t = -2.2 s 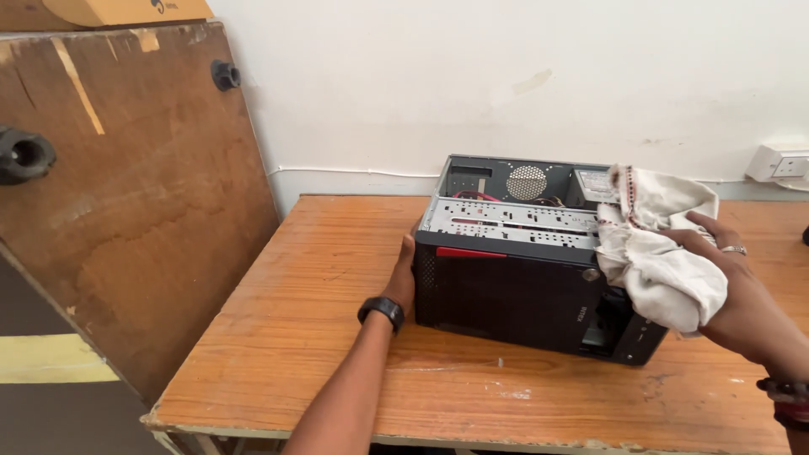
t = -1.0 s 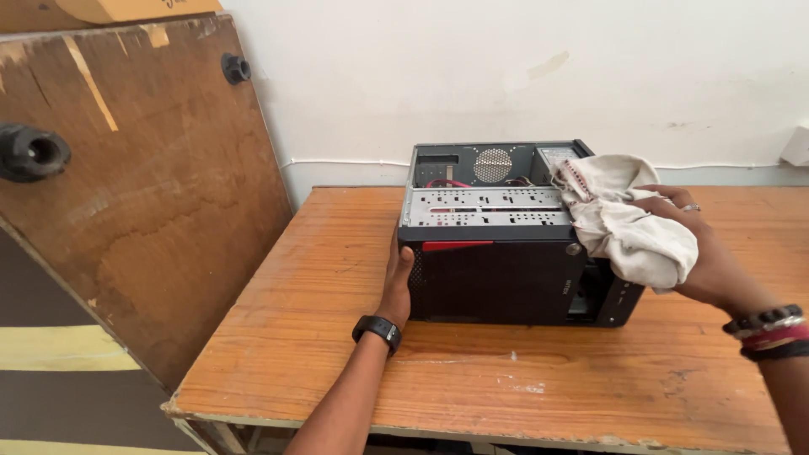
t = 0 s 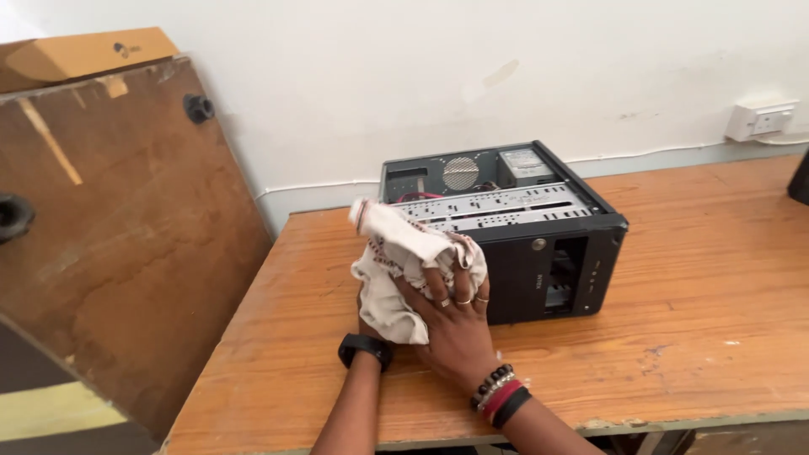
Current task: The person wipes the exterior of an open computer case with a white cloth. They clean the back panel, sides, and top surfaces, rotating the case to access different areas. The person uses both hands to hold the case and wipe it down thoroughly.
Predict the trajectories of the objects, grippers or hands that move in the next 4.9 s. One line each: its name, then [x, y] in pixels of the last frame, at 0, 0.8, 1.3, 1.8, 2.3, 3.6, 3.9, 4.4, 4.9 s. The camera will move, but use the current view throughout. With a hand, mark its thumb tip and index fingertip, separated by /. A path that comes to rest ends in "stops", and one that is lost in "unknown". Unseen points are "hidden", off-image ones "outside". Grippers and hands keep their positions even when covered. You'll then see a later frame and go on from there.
open black computer case: [496, 234] [481, 235] [483, 234] [483, 238] [487, 237] [480, 238] stops
white cloth: [412, 268] [517, 263] [495, 286] [472, 244] [424, 248] [529, 215] [528, 217] [533, 223] [569, 246]
left hand: [394, 272]/[397, 253] [385, 269]/[378, 252] stops
right hand: [412, 328]/[403, 279] [503, 316]/[511, 268] [491, 334]/[487, 305] [458, 274]/[466, 221] [400, 249]/[413, 222] [523, 194]/[528, 178] [524, 202]/[533, 189] [534, 244]/[540, 204] [540, 293]/[560, 252]

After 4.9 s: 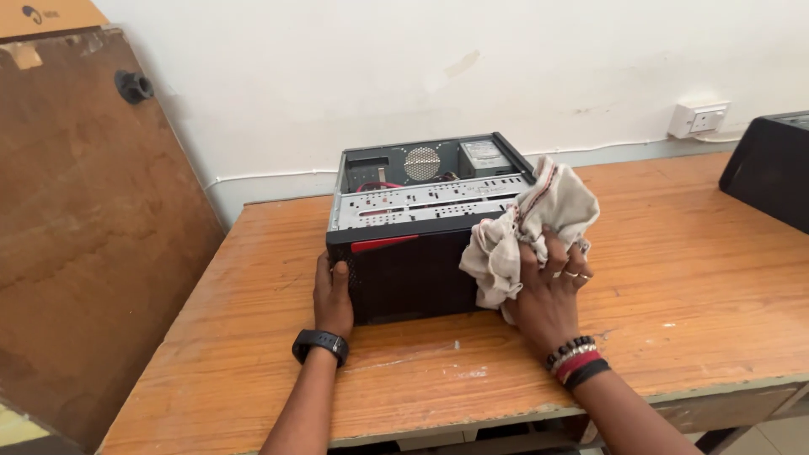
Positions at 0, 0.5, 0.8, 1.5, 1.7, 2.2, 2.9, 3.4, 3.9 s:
white cloth: [528, 236] [513, 295] [521, 288] [517, 293] [515, 298] [512, 306] [515, 306] [513, 318] [542, 328]
right hand: [501, 282]/[519, 242] [507, 320]/[520, 281] [516, 313]/[531, 272] [521, 311]/[530, 266] [518, 314]/[528, 276] [513, 318]/[524, 285] [518, 314]/[529, 290] [519, 332]/[526, 302] [532, 335]/[537, 311]

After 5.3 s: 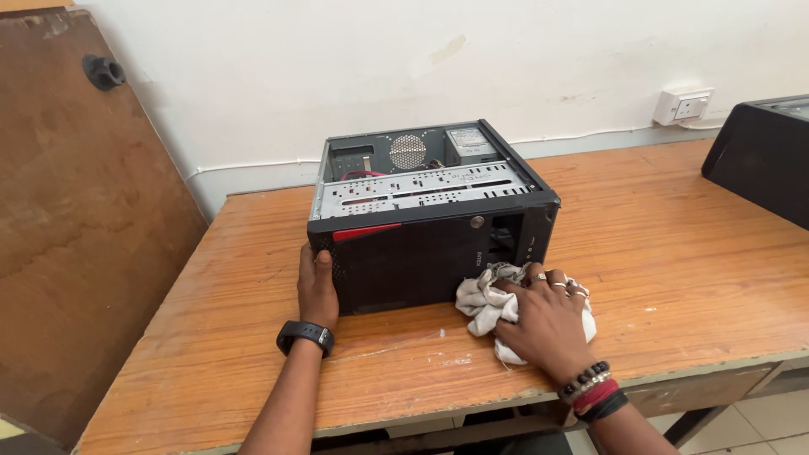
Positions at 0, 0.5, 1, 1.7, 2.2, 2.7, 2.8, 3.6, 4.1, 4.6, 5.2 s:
white cloth: [516, 308] [516, 307] [511, 308] [513, 309] [513, 308] [514, 308] [513, 311] [461, 321] [379, 230] [368, 227] [459, 216]
right hand: [500, 323]/[508, 286] [493, 318]/[515, 287] [495, 323]/[501, 283] [499, 321]/[501, 282] [507, 318]/[506, 282] [507, 318]/[504, 282] [505, 320]/[503, 284] [448, 353]/[446, 298] [368, 248]/[367, 198] [346, 238]/[354, 201] [423, 212]/[447, 194]

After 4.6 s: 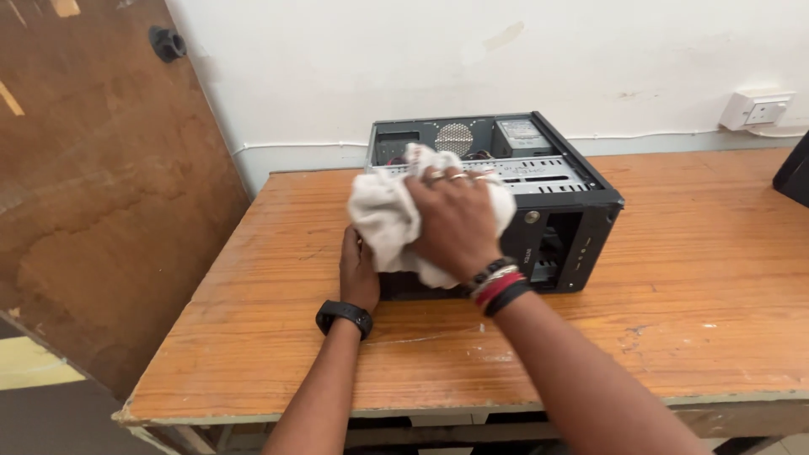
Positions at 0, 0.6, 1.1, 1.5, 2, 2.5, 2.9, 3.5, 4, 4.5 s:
white cloth: [420, 212] [515, 209] [411, 211] [482, 207] [571, 199] [578, 195] [570, 199] [599, 184] [583, 189] [556, 195]
right hand: [396, 221]/[408, 185] [478, 201]/[504, 185] [386, 220]/[406, 189] [462, 209]/[472, 188] [535, 210]/[560, 180] [555, 191]/[580, 165] [568, 181]/[588, 149] [602, 165]/[594, 154] [584, 175]/[584, 158] [548, 183]/[551, 177]

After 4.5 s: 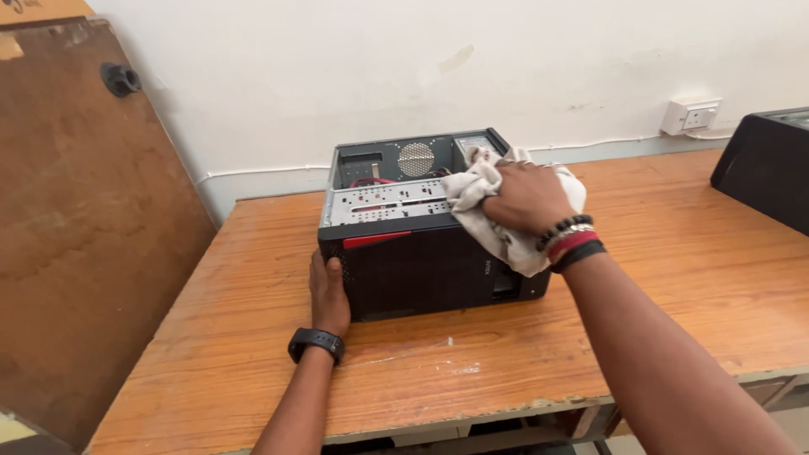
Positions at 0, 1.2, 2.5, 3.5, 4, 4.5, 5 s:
white cloth: [506, 209] [460, 205] [384, 219] [385, 223] [381, 222] [372, 217] [383, 221]
right hand: [497, 198]/[501, 192] [434, 194]/[460, 181] [357, 209]/[376, 166] [372, 211]/[369, 199] [362, 207]/[376, 200] [365, 207]/[367, 203] [365, 215]/[381, 206]

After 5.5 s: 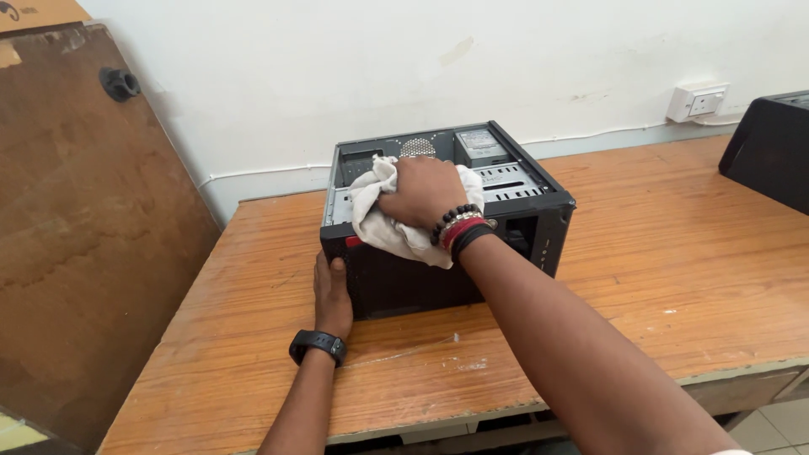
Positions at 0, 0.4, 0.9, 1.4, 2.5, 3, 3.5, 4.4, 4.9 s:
white cloth: [407, 211] [415, 207] [419, 210] [434, 203] [475, 191] [424, 213] [370, 217] [397, 311] [387, 296]
left hand: [335, 261]/[328, 239] [335, 259]/[331, 237] [335, 259]/[332, 239] [333, 259]/[329, 238] [337, 254]/[333, 237] [338, 259]/[337, 239] [343, 262]/[332, 241] [319, 257]/[333, 237] [340, 259]/[334, 239]
right hand: [387, 194]/[401, 188] [405, 188]/[416, 185] [407, 194]/[431, 190] [424, 187]/[444, 188] [454, 168]/[476, 171] [408, 208]/[426, 207] [354, 254]/[347, 224] [374, 358]/[372, 321] [374, 338]/[349, 281]

